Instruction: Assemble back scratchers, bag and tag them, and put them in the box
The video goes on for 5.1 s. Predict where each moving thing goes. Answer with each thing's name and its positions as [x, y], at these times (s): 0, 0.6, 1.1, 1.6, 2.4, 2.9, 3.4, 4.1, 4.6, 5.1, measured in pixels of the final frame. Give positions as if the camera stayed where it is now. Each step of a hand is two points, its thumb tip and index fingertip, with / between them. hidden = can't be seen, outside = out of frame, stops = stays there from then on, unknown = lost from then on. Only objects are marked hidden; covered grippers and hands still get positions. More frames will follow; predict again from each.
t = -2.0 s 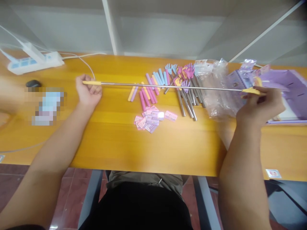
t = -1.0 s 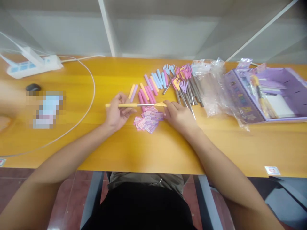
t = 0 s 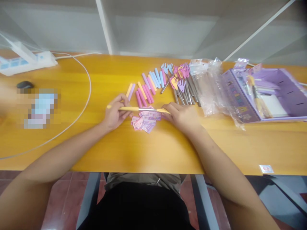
yellow telescopic back scratcher: [139, 109] [139, 107] [148, 91] [194, 90] [148, 85] [138, 86] [139, 84] [149, 84] [164, 89] [160, 90]
left hand: [127, 105]/[123, 105] [126, 104]/[123, 103] [106, 82]/[99, 85] [67, 49]/[77, 68] [80, 67]/[89, 80] [81, 72]/[77, 85] [72, 69]/[68, 82] [75, 69]/[72, 82] [88, 78]/[87, 87] [92, 81]/[88, 84]
right hand: [161, 112]/[163, 109] [162, 110]/[161, 108] [192, 94]/[189, 95] [261, 101]/[255, 87] [219, 98]/[210, 92] [211, 94]/[203, 90] [232, 95]/[220, 91] [237, 96]/[227, 91] [247, 99]/[248, 90] [242, 98]/[242, 91]

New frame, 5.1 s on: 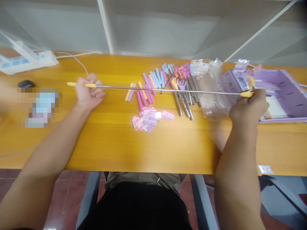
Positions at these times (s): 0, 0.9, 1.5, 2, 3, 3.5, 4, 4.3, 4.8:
yellow telescopic back scratcher: [161, 90] [128, 120] [132, 113] [134, 113] [131, 109] [130, 93] [129, 82] [127, 81] [112, 36]
left hand: [93, 81]/[90, 84] [130, 114]/[127, 117] [126, 105]/[127, 114] [132, 105]/[121, 119] [126, 101]/[118, 111] [101, 78]/[96, 92] [64, 68]/[66, 82] [61, 69]/[62, 79] [47, 70]/[58, 81]
right hand: [242, 99]/[243, 92] [160, 116]/[159, 115] [163, 114]/[162, 112] [162, 114]/[164, 114] [158, 116]/[159, 116] [178, 103]/[175, 100] [205, 89]/[203, 86] [206, 87]/[206, 84] [252, 90]/[241, 89]

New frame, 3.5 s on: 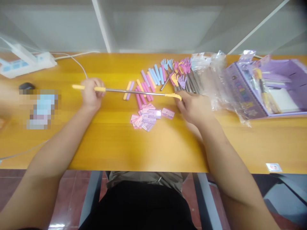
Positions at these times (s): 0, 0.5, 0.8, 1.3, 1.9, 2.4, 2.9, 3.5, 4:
yellow telescopic back scratcher: [128, 92] [126, 80] [124, 80] [108, 34] [136, 82] [148, 82] [138, 92] [131, 109] [151, 116]
left hand: [97, 77]/[94, 92] [61, 69]/[63, 83] [57, 70]/[60, 81] [44, 72]/[56, 83] [63, 74]/[60, 82] [76, 74]/[75, 83] [114, 84]/[108, 97] [131, 107]/[128, 113] [142, 129]/[144, 116]
right hand: [178, 100]/[175, 97] [207, 85]/[205, 81] [208, 82]/[207, 79] [259, 83]/[246, 83] [227, 85]/[220, 78] [243, 87]/[239, 79] [191, 94]/[188, 87] [162, 108]/[159, 101] [177, 108]/[171, 99]

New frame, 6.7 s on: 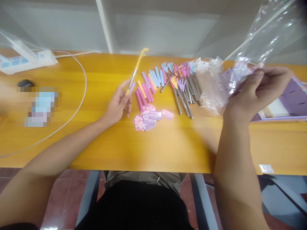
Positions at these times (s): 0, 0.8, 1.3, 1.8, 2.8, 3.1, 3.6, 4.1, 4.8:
yellow telescopic back scratcher: [133, 78] [153, 102] [200, 89] [159, 114] [159, 114] [158, 115] [155, 114] [136, 102] [122, 102]
clear plastic bag: [261, 42] [125, 95] [91, 98] [88, 100] [119, 97] [122, 98] [126, 103] [115, 93] [104, 91]
left hand: [131, 96]/[133, 90] [150, 130]/[148, 131] [131, 110]/[131, 120] [118, 102]/[117, 109] [137, 106]/[132, 104] [138, 110]/[135, 107] [142, 116]/[141, 110] [130, 100]/[131, 101] [138, 105]/[135, 102]
right hand: [257, 73]/[252, 70] [154, 114]/[150, 108] [196, 92]/[186, 99] [160, 117]/[156, 121] [160, 115]/[159, 121] [157, 117]/[158, 122] [153, 115]/[152, 102] [156, 113]/[156, 102] [154, 121]/[148, 112]

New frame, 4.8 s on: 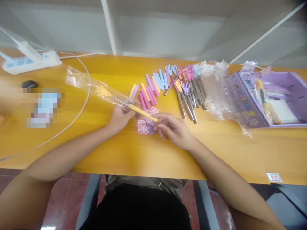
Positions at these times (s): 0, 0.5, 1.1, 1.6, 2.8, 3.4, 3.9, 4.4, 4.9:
yellow telescopic back scratcher: [126, 105] [128, 101] [132, 97] [141, 95] [174, 102] [155, 97] [137, 96] stops
clear plastic bag: [108, 94] [122, 94] [128, 88] [139, 80] [203, 78] [160, 74] [135, 85] [135, 81] [134, 80]
left hand: [142, 109]/[139, 105] [148, 127]/[151, 120] [146, 133]/[151, 132] [143, 134]/[146, 135] [150, 129]/[146, 135] [152, 134]/[151, 137] [150, 129]/[145, 132] [151, 131]/[147, 133] [150, 142]/[149, 137]
right hand: [159, 125]/[152, 116] [153, 129]/[151, 126] [150, 132]/[148, 129] [149, 132]/[144, 121] [147, 136]/[142, 130] [147, 136]/[141, 126] [150, 135]/[144, 133] [149, 135]/[149, 135] [148, 135]/[152, 135]

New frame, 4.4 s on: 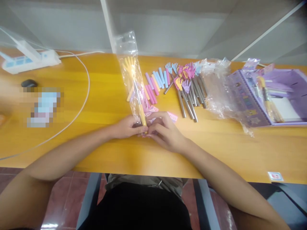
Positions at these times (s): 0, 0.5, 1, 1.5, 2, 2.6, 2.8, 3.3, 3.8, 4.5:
yellow telescopic back scratcher: [137, 93] [139, 95] [137, 96] [142, 100] [160, 120] [145, 138] [142, 139] [130, 129] [129, 132] [126, 133]
clear plastic bag: [134, 80] [133, 79] [131, 78] [141, 88] [165, 114] [152, 130] [148, 133] [134, 124] [134, 128] [132, 130]
left hand: [150, 130]/[147, 132] [150, 141]/[149, 136] [151, 132]/[145, 138] [148, 129]/[146, 136] [148, 148]/[134, 146] [146, 126]/[145, 126] [148, 142]/[149, 126] [145, 122]/[146, 118] [148, 122]/[145, 121] [147, 123]/[150, 113]
right hand: [149, 134]/[149, 134] [148, 134]/[152, 134] [147, 134]/[155, 134] [155, 125]/[161, 131] [166, 120]/[158, 114] [152, 132]/[154, 138] [149, 136]/[150, 137] [156, 119]/[155, 110] [153, 120]/[156, 113] [164, 108]/[164, 107]

